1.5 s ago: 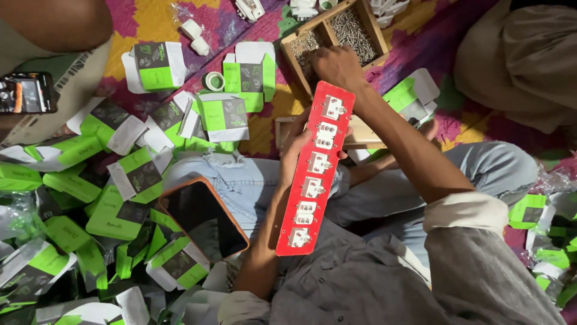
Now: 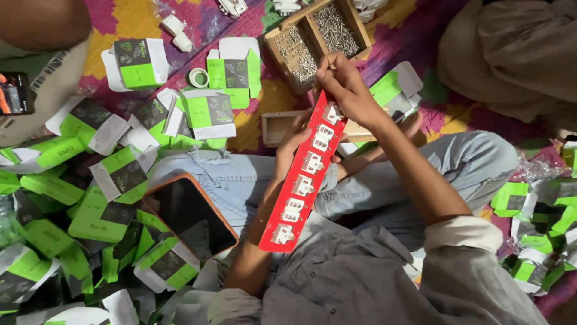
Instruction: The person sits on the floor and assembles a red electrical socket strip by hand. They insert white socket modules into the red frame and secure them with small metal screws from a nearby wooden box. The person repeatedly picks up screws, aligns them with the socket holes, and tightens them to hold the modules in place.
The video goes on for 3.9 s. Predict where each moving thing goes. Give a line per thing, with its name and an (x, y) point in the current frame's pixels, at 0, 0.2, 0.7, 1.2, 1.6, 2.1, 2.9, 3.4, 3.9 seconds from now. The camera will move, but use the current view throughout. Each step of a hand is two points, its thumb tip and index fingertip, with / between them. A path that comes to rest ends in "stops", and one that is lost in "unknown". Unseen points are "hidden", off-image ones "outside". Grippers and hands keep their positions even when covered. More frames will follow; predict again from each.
red socket strip with white modules: (306, 172) (306, 175) (265, 160) (248, 109) (301, 152) (251, 75) (292, 98) stops
small metal screw: hidden hidden hidden hidden hidden hidden (343, 152) (330, 146) (325, 144)
left hand: (306, 129)/(318, 107) (285, 123)/(321, 113) (278, 143)/(298, 131) (283, 168)/(297, 131) (321, 168)/(306, 139) (274, 127)/(312, 126) (289, 127)/(322, 131) (281, 131)/(319, 132) (281, 130)/(314, 131)
right hand: (321, 71)/(323, 73) (330, 76)/(331, 79) (348, 96)/(343, 101) (320, 128)/(310, 123) (312, 132)/(301, 131) (351, 130)/(355, 128) (345, 146)/(341, 139) (338, 150)/(336, 140) (331, 147)/(329, 138)

